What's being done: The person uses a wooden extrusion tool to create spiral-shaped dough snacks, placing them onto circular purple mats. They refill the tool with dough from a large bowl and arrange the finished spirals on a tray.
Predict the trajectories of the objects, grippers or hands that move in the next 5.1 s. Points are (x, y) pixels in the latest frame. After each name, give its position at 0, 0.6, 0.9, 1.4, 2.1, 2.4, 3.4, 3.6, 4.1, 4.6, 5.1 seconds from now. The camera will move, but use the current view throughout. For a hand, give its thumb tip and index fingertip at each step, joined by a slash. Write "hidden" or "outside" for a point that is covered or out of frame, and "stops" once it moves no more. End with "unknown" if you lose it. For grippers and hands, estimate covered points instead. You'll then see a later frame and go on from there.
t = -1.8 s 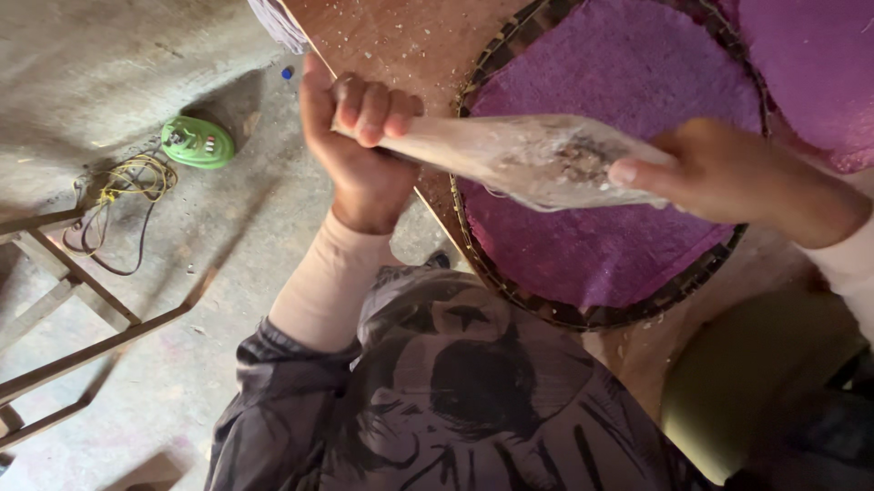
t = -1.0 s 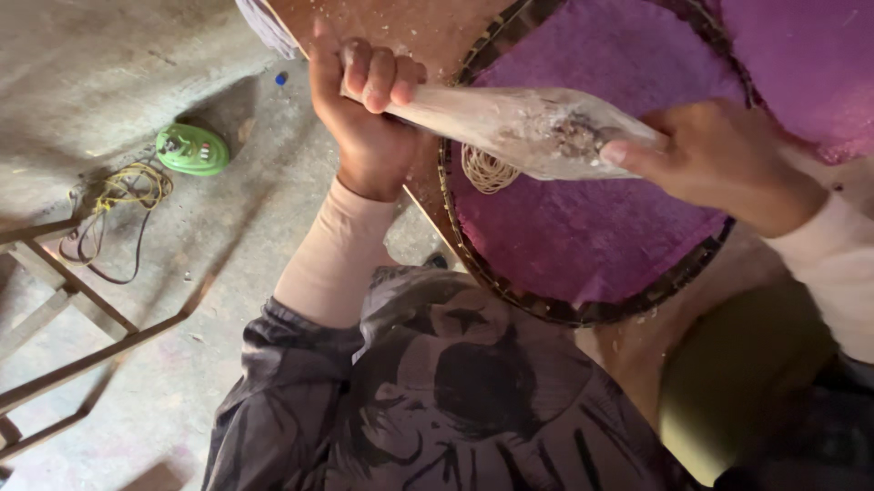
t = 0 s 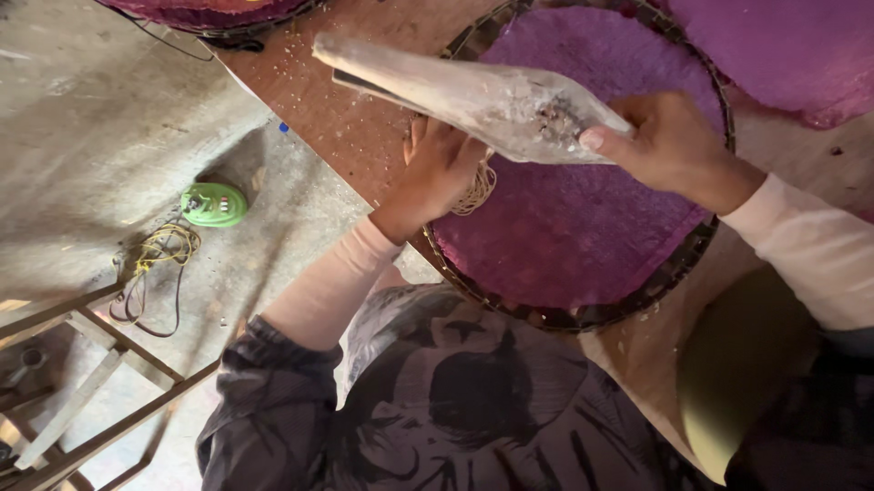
wooden press half with plunger: (503, 109) (519, 94) (427, 107) (728, 177) outside (873, 383) (650, 192) (650, 198) (657, 213) (654, 211) (637, 250)
wooden press half with dough barrel: (403, 102) (403, 76) (404, 160) (568, 231) (563, 272) (563, 277) (512, 144) (506, 159) (518, 163) (544, 126) (559, 135)
left hand: (481, 143)/(491, 128) (442, 147)/(449, 115) (524, 161)/(529, 119) (561, 206)/(585, 191) (565, 297)/(620, 269) (578, 295)/(623, 279) (584, 108)/(621, 67) (589, 99)/(620, 65) (588, 120)/(622, 86) (576, 119)/(629, 97) (598, 139)/(649, 112)
right hand: (586, 139)/(601, 131) (608, 130)/(617, 115) (579, 131)/(604, 107) (694, 148)/(790, 54) outside outside (760, 324)/(800, 306) (702, 300)/(762, 288) (688, 298)/(770, 273) (728, 341)/(778, 321) (616, 303)/(705, 250)

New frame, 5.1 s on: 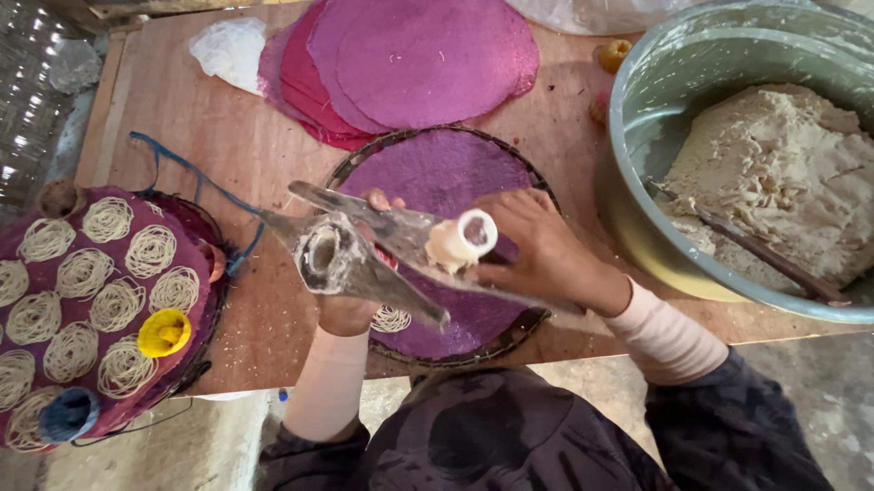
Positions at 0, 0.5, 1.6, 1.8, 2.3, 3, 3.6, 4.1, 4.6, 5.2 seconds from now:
wooden press half with plunger: (437, 254) (457, 283) (329, 210) (311, 226) (298, 235) (307, 234) (423, 161) (409, 142) (279, 148) (298, 171)
wooden press half with dough barrel: (328, 254) (362, 271) (373, 311) (359, 321) (353, 330) (360, 329) (480, 220) (456, 188) (342, 159) (359, 187)
long wooden spatula: (751, 247) (751, 247) (729, 204) (722, 203) (811, 139) (801, 182) (782, 157) (613, 169) (399, 132) (445, 215)
scoop of dough: hidden hidden hidden hidden hidden hidden (651, 135) (476, 172) (351, 149) (371, 182)
left hand: (345, 237)/(357, 203) (369, 238)/(415, 209) (302, 243)/(323, 238) (290, 251)/(312, 249) (280, 259)/(302, 260) (277, 263)/(275, 267) (481, 149)/(438, 124) (435, 151)/(417, 141) (352, 149)/(321, 118) (333, 185)/(353, 141)
right hand: (477, 284)/(466, 219) (500, 271)/(474, 267) (734, 213)/(757, 207) (737, 208)/(756, 206) (783, 142)/(789, 137) (745, 192)/(721, 183) (803, 179)/(795, 154) (594, 162)/(546, 142) (522, 191)/(467, 145) (487, 221)/(472, 193)

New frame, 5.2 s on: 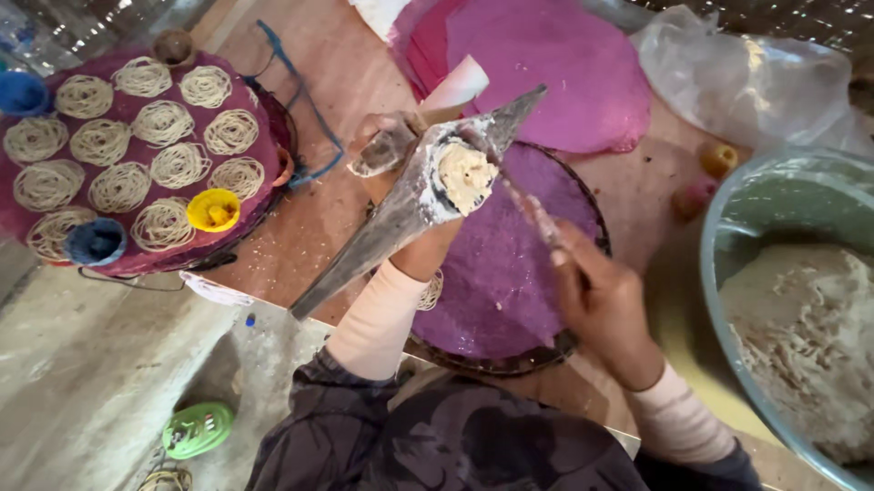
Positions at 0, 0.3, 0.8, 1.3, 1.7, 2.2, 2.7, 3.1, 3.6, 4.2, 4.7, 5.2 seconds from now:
wooden press half with plunger: (403, 136) (400, 127) (236, 159) (440, 196) (445, 246) (446, 145) (424, 255) (424, 236) (412, 165) (380, 224) (362, 219) (363, 209)
wooden press half with dough barrel: (451, 175) (442, 156) (339, 184) (263, 171) (338, 231) (341, 259) (407, 293) (426, 279) (407, 210) (380, 254) (323, 251) (305, 246)
long wooden spatula: (549, 232) (535, 279) (567, 356) (681, 336) (787, 317) stops
scoop of dough: (464, 175) (446, 153) (351, 177) (256, 170) (328, 218) (347, 255) hidden hidden hidden hidden hidden hidden
left hand: (431, 162)/(462, 131) (412, 143)/(459, 120) (337, 133)/(364, 113) (341, 133)/(356, 113) (373, 173)/(376, 148) (378, 257)/(351, 230) (432, 285)/(405, 244) (449, 283)/(426, 241) (177, 261)/(224, 179) (191, 258)/(247, 263) (167, 251)/(214, 255) (176, 234)/(221, 241)
right hand: (557, 257)/(555, 224) (552, 303)/(545, 271) (582, 365)/(575, 347) (779, 362)/(791, 344) (517, 234)/(429, 292) (453, 189)/(436, 138) (463, 291)/(443, 204) (473, 295)/(442, 200) (476, 171)/(466, 201) (454, 208)/(479, 214) (441, 206)/(467, 202) (439, 203)/(454, 189)

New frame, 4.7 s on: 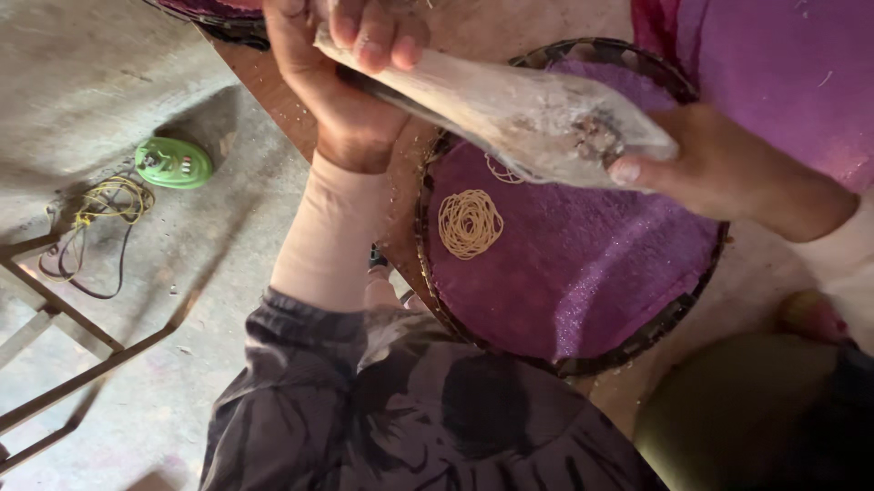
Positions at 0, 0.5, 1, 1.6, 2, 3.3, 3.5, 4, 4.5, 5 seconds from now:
wooden press half with plunger: (533, 120) (547, 112) (566, 118) (578, 107) (609, 76) (519, 170) (495, 165) (498, 157) (494, 184) (497, 181)
wooden press half with dough barrel: (457, 125) (443, 105) (459, 93) (501, 95) (561, 97) (502, 200) (432, 178) (418, 162) (436, 194) (461, 207)
round woven tray with purple mat: (574, 207) (574, 207) (574, 207) (574, 207) (577, 211) (537, 146) stops
left hand: outside/(335, 41) outside/(353, 26) outside/(396, 5) (552, 98)/(563, 90) (525, 153)/(524, 103) (313, 90)/(363, 135) (261, 83)/(316, 129) (273, 75)/(327, 124) (293, 95)/(327, 143) (408, 147)/(431, 126)
right hand: (621, 166)/(633, 170) (630, 166)/(641, 150) (635, 171)/(652, 143) (636, 166)/(639, 127) (663, 143)/(660, 107) (610, 185)/(628, 199) (573, 185)/(607, 197) (581, 181)/(637, 192) (571, 207)/(622, 226) (586, 208)/(600, 221)

